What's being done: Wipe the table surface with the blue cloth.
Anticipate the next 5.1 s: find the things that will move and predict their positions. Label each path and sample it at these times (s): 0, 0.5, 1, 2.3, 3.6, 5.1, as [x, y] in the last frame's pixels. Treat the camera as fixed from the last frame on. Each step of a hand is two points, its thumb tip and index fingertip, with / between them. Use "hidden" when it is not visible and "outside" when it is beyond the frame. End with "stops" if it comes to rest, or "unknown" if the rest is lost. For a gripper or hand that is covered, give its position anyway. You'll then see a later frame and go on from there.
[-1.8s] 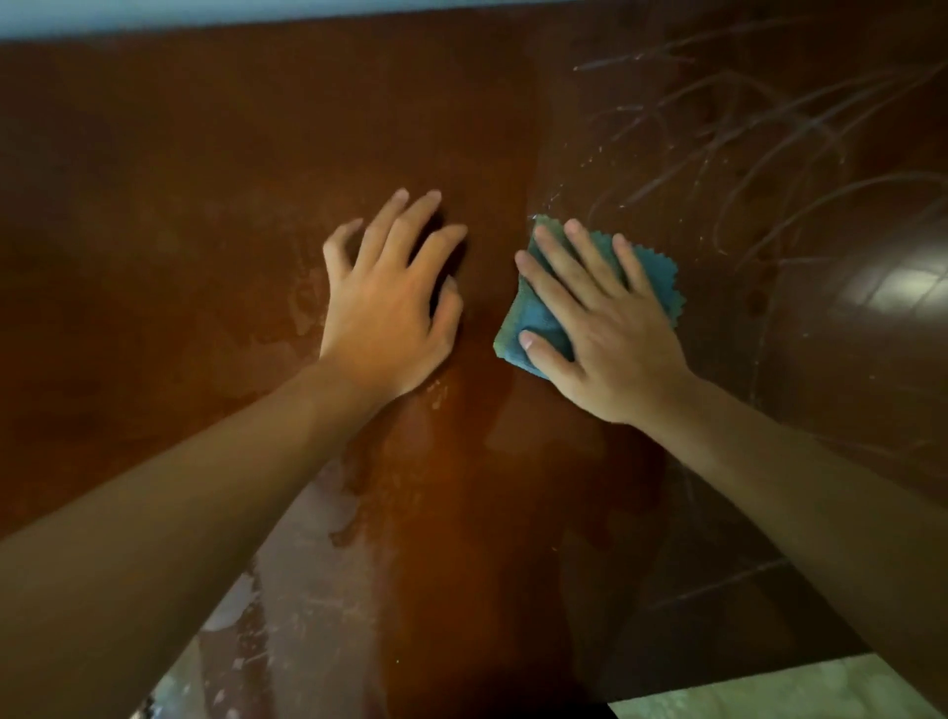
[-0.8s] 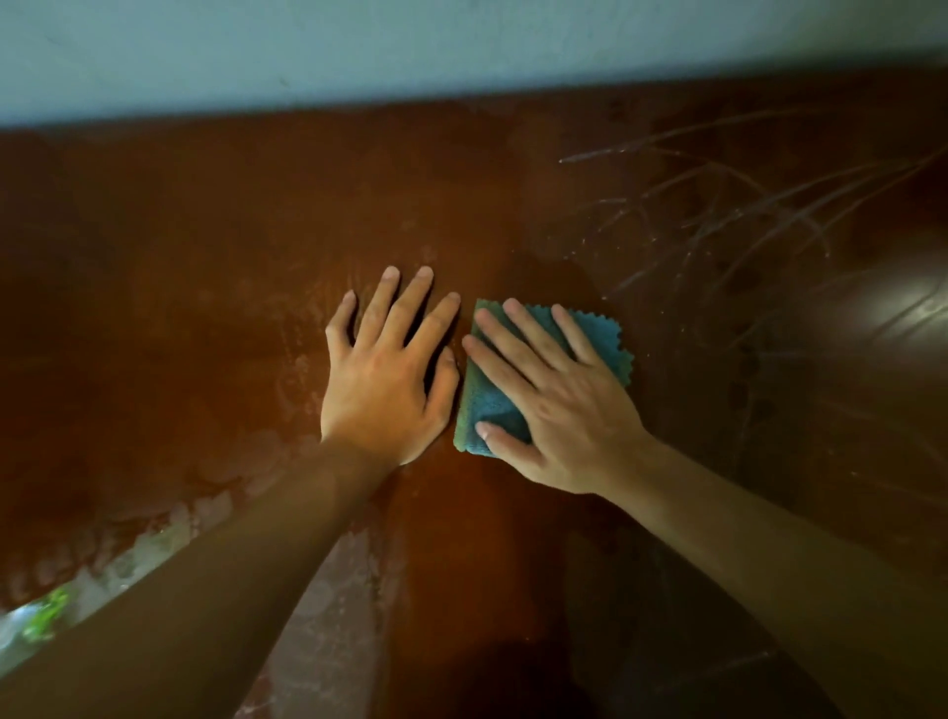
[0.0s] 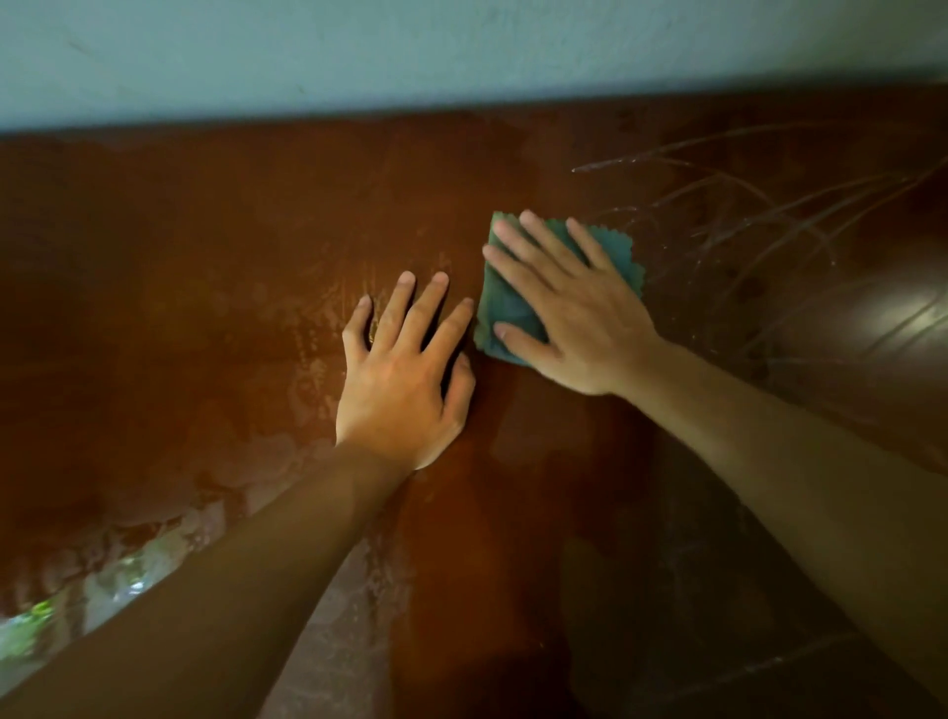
blue cloth: [557, 285] [565, 315] [571, 232] [483, 154] [642, 179] [667, 216]
left hand: [461, 352]/[459, 297] [471, 354]/[465, 303] [478, 268]/[469, 211] [466, 264]/[440, 222] [576, 302]/[559, 244] [576, 299]/[557, 241]
right hand: [498, 323]/[494, 240] [506, 349]/[504, 271] [508, 261]/[514, 186] [442, 192]/[419, 130] [581, 208]/[584, 134] [606, 247]/[610, 170]

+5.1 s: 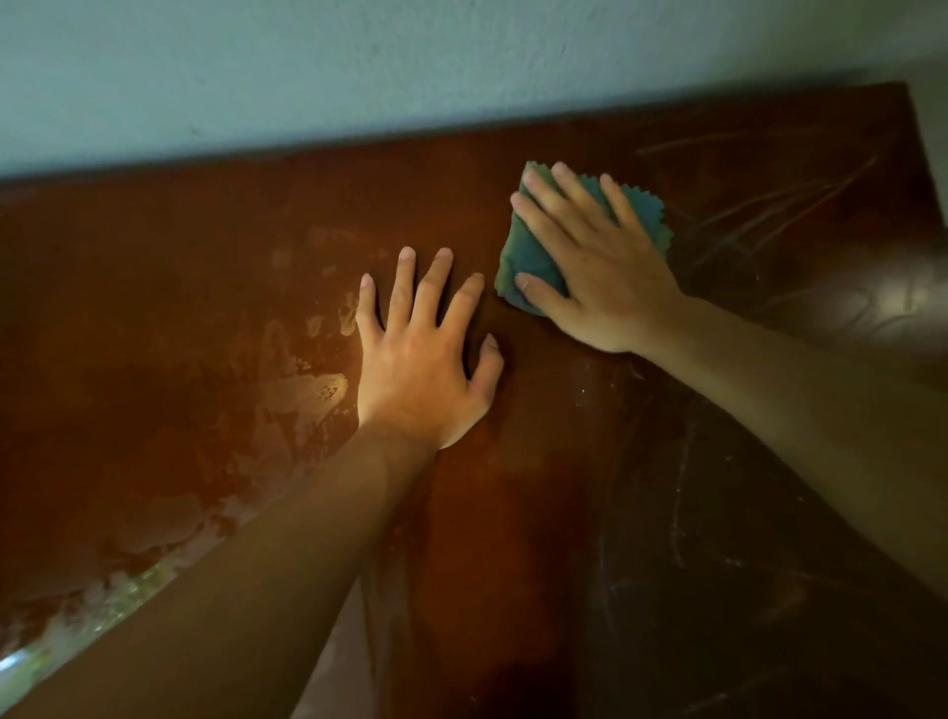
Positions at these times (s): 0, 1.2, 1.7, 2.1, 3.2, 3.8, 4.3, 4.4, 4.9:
blue cloth: [581, 239] [597, 325] [604, 412] [615, 487] [603, 577] [626, 592] [675, 610] [633, 658] [678, 688]
left hand: [490, 332]/[471, 270] [493, 335]/[473, 270] [489, 339]/[472, 278] [512, 451]/[515, 388] [522, 457]/[515, 386] [550, 506]/[572, 457] [582, 561]/[602, 510] [583, 558]/[603, 508] [588, 573]/[604, 510]
right hand: [520, 275]/[522, 194] [529, 362]/[535, 274] [529, 432]/[547, 352] [540, 500]/[563, 418] [524, 572]/[573, 497] [553, 575]/[605, 510] [602, 582]/[658, 521] [561, 629]/[625, 569] [615, 641]/[695, 607]

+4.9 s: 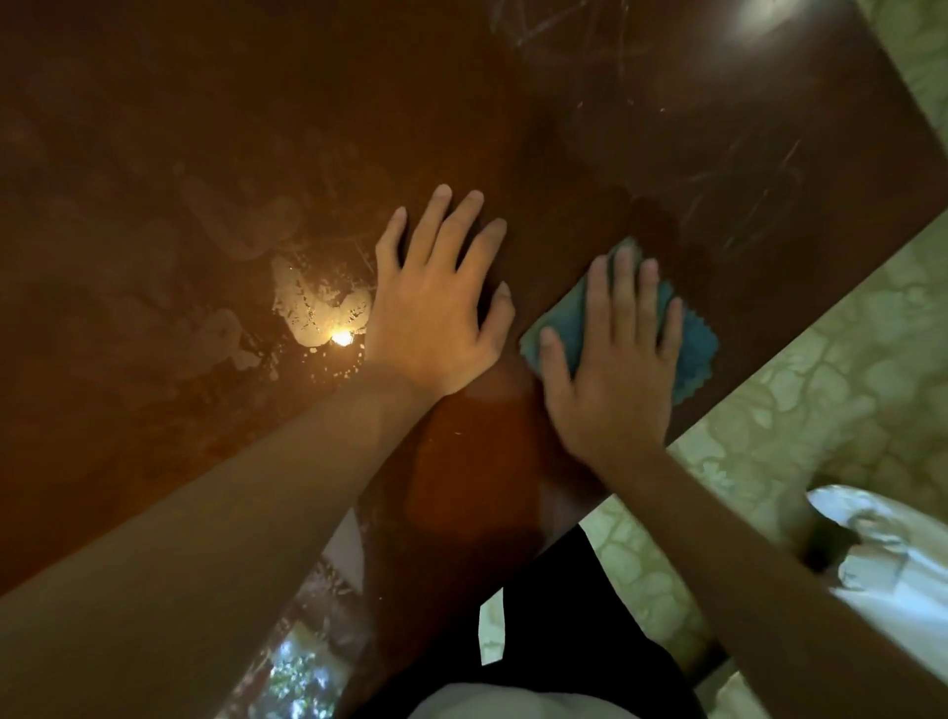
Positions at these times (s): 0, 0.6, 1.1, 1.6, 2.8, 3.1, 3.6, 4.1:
blue cloth: [622, 329] [653, 370] [675, 309] [691, 314] [672, 263] [668, 252] [631, 177] [615, 145]
left hand: [500, 278]/[489, 218] [503, 280]/[490, 217] [502, 277]/[488, 219] [505, 276]/[483, 217] [529, 261]/[496, 199] stops
right hand: [554, 324]/[611, 261] [587, 356]/[650, 301] [605, 308]/[669, 241] [617, 319]/[663, 247] [603, 311]/[604, 221] [607, 305]/[608, 214] [579, 232]/[560, 145] [578, 202]/[547, 112]

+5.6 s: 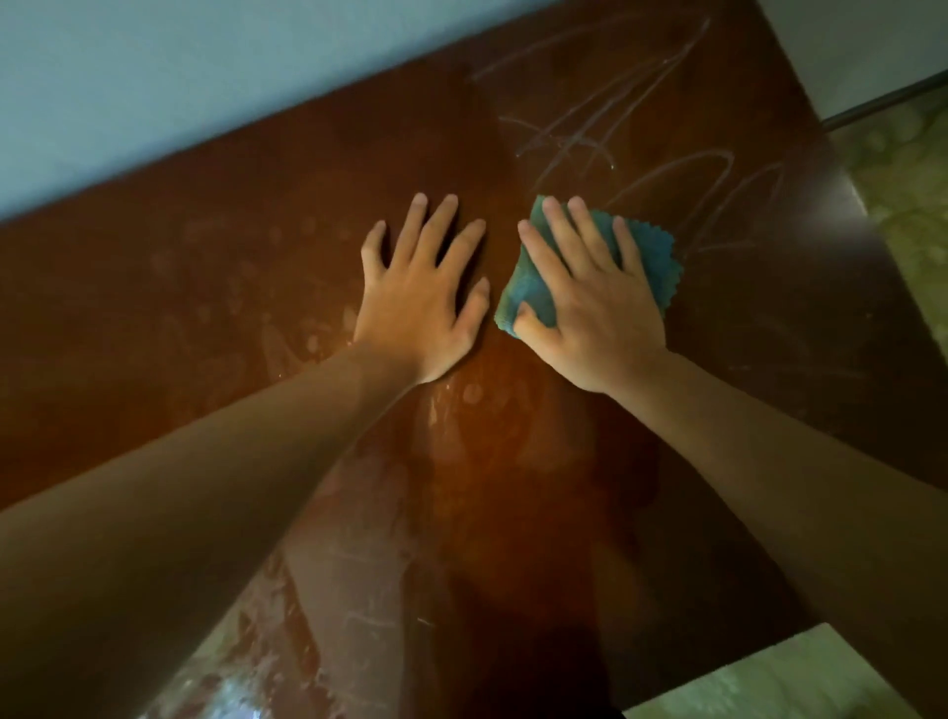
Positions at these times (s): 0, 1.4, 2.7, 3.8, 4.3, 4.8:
blue cloth: [588, 270] [576, 229] [555, 192] [480, 91] [537, 84] [544, 88]
left hand: [481, 275]/[470, 219] [483, 277]/[472, 221] [481, 275]/[466, 221] [462, 171]/[421, 138] stops
right hand: [523, 304]/[533, 224] [518, 262]/[525, 188] [502, 238]/[491, 161] [429, 123]/[406, 70] [482, 116]/[471, 56] [491, 122]/[486, 57]

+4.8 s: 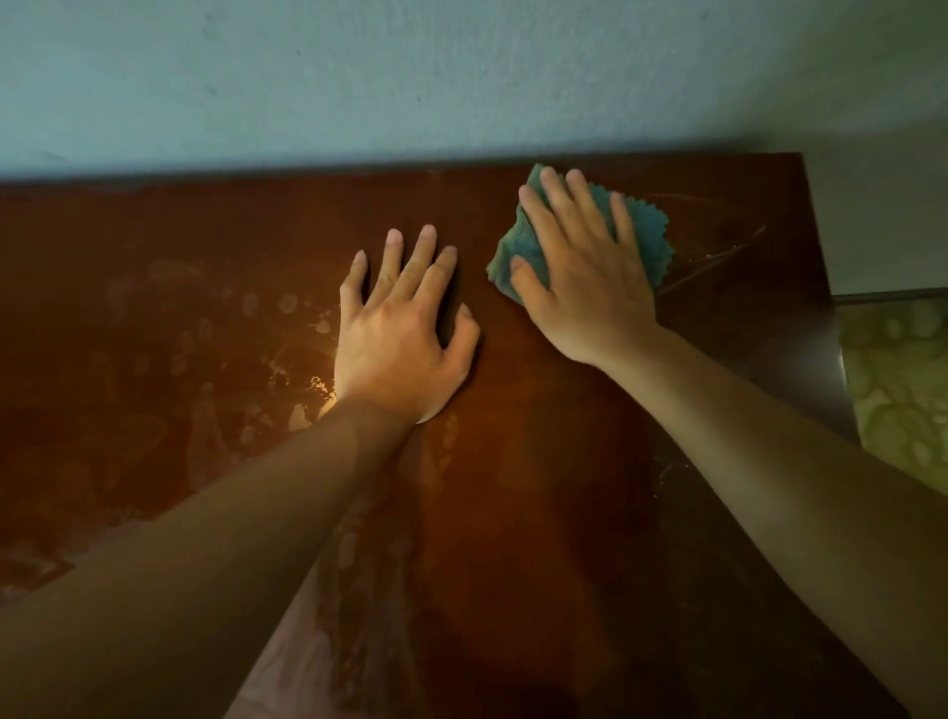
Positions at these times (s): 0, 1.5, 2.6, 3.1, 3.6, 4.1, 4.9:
blue cloth: [581, 240] [636, 312] [716, 272] [761, 265] [750, 219] [739, 236] [672, 379]
left hand: [465, 302]/[444, 244] [482, 307]/[471, 232] [551, 330]/[538, 267] stops
right hand: [516, 257]/[533, 187] [572, 327]/[583, 255] [647, 286]/[663, 218] [697, 273]/[713, 208] [720, 230]/[748, 169] [674, 240]/[702, 180] [594, 398]/[617, 321]

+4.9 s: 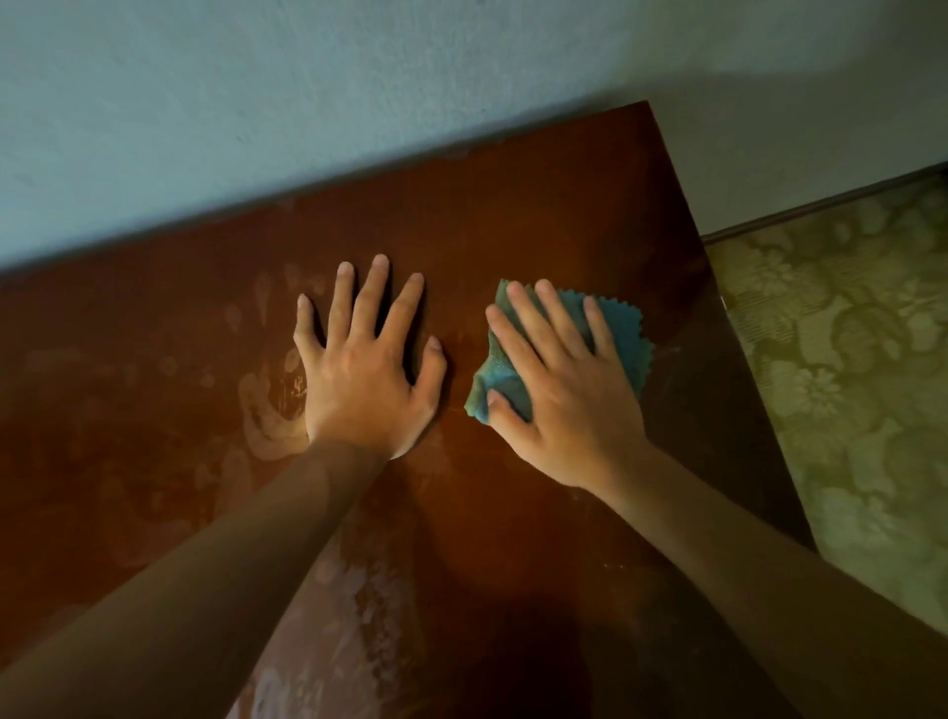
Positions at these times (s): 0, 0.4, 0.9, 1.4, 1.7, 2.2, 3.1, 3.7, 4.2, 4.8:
blue cloth: [560, 354] [546, 357] [579, 321] [627, 323] [639, 383] [666, 378] [667, 401] [665, 471] [685, 467] [645, 515]
left hand: [430, 335]/[409, 273] [430, 335]/[409, 273] [433, 333]/[411, 274] [435, 335]/[412, 272] [468, 368]/[449, 288] [510, 430]/[500, 359] [506, 426]/[501, 358] stops
right hand: [490, 390]/[500, 309] [481, 380]/[499, 309] [514, 339]/[537, 272] [564, 339]/[585, 270] [574, 396]/[589, 326] [602, 392]/[622, 322] [599, 400]/[641, 334] [596, 461]/[645, 397] [622, 453]/[678, 393] [577, 495]/[638, 440]

